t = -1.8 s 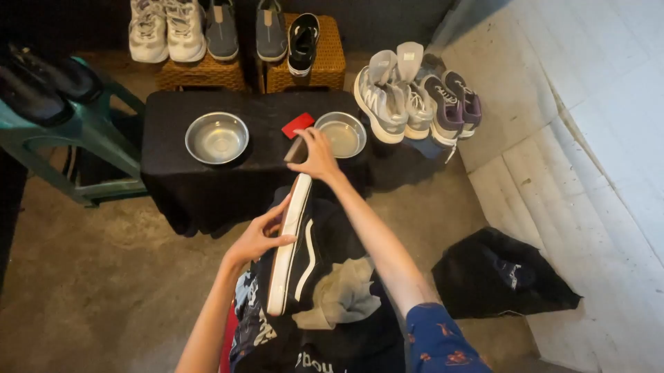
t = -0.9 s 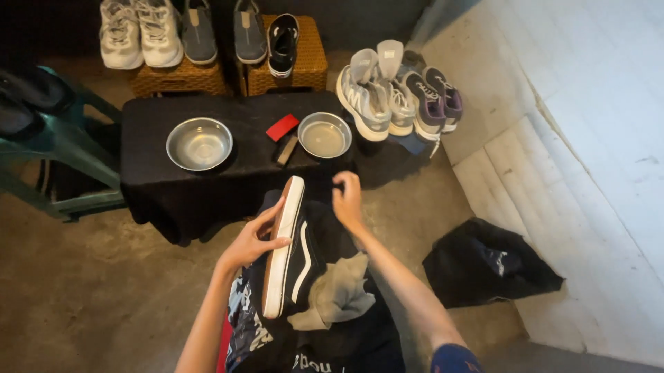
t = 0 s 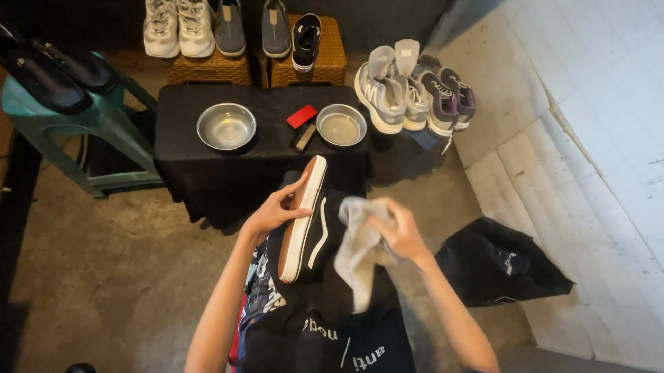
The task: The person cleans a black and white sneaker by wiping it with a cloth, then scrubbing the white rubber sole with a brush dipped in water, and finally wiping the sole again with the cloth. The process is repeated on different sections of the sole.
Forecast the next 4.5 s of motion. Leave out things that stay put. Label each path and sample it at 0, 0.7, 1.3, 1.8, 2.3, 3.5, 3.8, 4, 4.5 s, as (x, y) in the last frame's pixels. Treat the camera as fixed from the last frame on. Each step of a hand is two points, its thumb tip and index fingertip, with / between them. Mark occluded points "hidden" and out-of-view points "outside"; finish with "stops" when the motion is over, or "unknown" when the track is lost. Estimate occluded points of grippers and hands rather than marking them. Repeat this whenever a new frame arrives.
grey cloth: (360, 247) (319, 213) (314, 196) (319, 212) (319, 241) (335, 180) (323, 184) (322, 181) (318, 189)
left hand: (311, 217)/(305, 176) (313, 221)/(306, 172) (309, 218)/(296, 170) (310, 178)/(296, 158) (315, 187)/(298, 158) (310, 188)/(294, 159) stops
right hand: (363, 221)/(368, 210) (309, 205)/(311, 192) (301, 194)/(312, 171) (302, 231)/(299, 211) (305, 260)/(297, 244) (322, 150)/(320, 157) (293, 161)/(294, 159) (310, 158)/(307, 163) (305, 173)/(312, 160)

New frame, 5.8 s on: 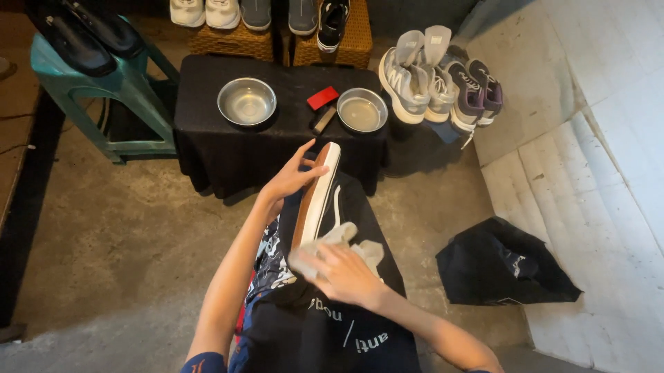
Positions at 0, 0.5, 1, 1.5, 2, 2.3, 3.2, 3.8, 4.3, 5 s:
black and white sneaker: (322, 210) (310, 155) (339, 153) (313, 182) (311, 182) (314, 181) (312, 172) (320, 177) stops
grey cloth: (337, 252) (360, 303) (355, 289) stops
wooden scrub brush: (324, 119) (324, 119) (324, 119) (324, 119) (324, 119) (321, 119) (357, 102) (358, 109) (368, 98) (372, 112)
left hand: (328, 169)/(313, 142) (287, 128)/(258, 103) (318, 175)/(275, 168) (330, 198)/(305, 147) (325, 193)/(318, 161) (331, 195)/(317, 155) (330, 190)/(314, 148) (336, 196)/(328, 160) (332, 193)/(321, 157) (334, 194)/(323, 157)
right hand: (305, 276)/(296, 253) (325, 326)/(313, 288) (365, 153)/(353, 147) (325, 165)/(329, 165) (345, 132)/(345, 133) (311, 133)/(322, 107) (344, 118)/(365, 92) (345, 119)/(366, 102) (354, 105)/(376, 86) (357, 124)/(374, 103)

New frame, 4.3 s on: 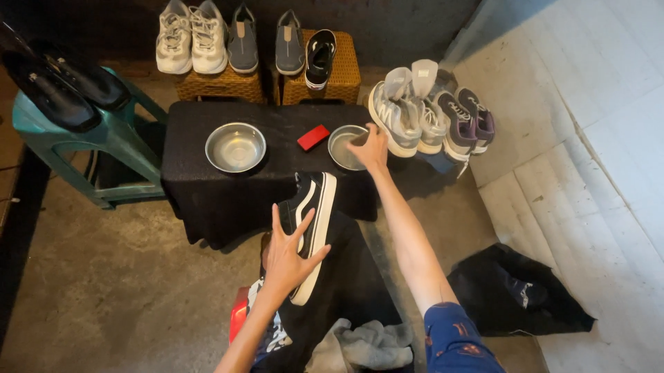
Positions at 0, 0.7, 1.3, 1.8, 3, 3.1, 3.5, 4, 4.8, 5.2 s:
wooden scrub brush: (359, 141) (363, 165) (335, 221) (331, 230) (337, 215) (330, 246) (330, 257) (334, 224) (339, 207) (339, 204)
left hand: (327, 249)/(313, 211) (329, 250)/(315, 210) (329, 266)/(310, 211) (327, 268)/(315, 213) (331, 268)/(318, 209) stops
right hand: (346, 146)/(367, 125) (349, 172)/(365, 148) (327, 236)/(327, 194) (326, 244)/(322, 204) (330, 232)/(332, 190) (328, 263)/(323, 219) (330, 271)/(322, 229) (329, 239)/(329, 199) (333, 221)/(334, 181) (333, 219)/(334, 178)

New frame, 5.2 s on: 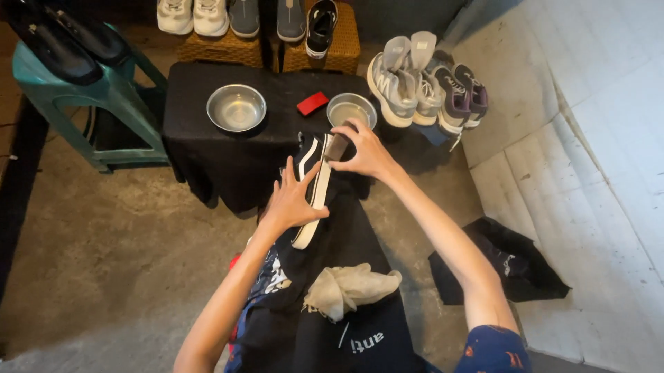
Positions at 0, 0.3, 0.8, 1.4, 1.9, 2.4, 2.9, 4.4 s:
wooden scrub brush: (338, 145) (330, 181) (337, 151) (335, 137) (336, 132) (334, 134) (330, 136) (325, 177)
right hand: (330, 171)/(333, 131) (325, 206)/(322, 166) (333, 177)/(333, 138) (326, 158)/(331, 122) (328, 152)/(333, 118) (327, 153)/(330, 119) (323, 158)/(324, 122) (322, 202)/(315, 163)

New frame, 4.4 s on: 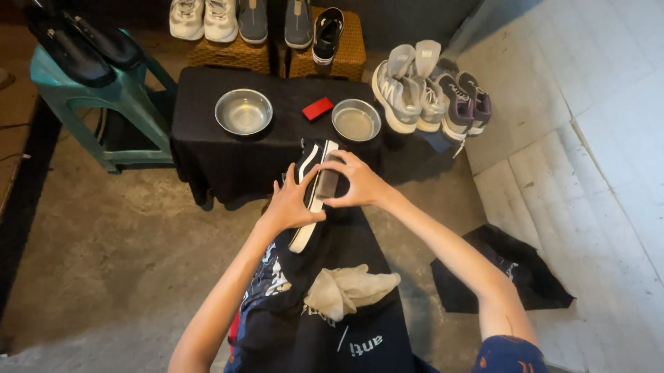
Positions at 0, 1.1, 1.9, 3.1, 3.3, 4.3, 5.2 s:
wooden scrub brush: (328, 181) (337, 161) (334, 174) (331, 184) (335, 168) (324, 190) (331, 180)
right hand: (325, 206)/(319, 167) (331, 188)/(331, 150) (327, 201)/(327, 164) (325, 209)/(323, 170) (331, 194)/(330, 156) (321, 216)/(317, 176) (326, 207)/(324, 168)

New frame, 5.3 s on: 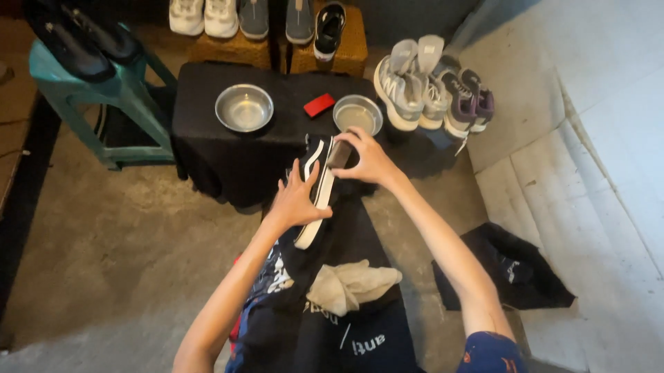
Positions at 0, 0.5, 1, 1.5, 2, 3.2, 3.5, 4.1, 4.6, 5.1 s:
wooden scrub brush: (340, 153) (342, 147) (340, 148) (337, 153) (333, 165) (331, 178) (337, 148) (333, 158) (334, 145) (339, 129)
right hand: (333, 178)/(335, 139) (334, 172)/(338, 134) (334, 173)/(336, 136) (331, 176)/(334, 137) (325, 188)/(326, 152) (331, 206)/(322, 165) (330, 171)/(332, 133) (327, 181)/(327, 143) (327, 170)/(327, 131) (328, 146)/(334, 114)

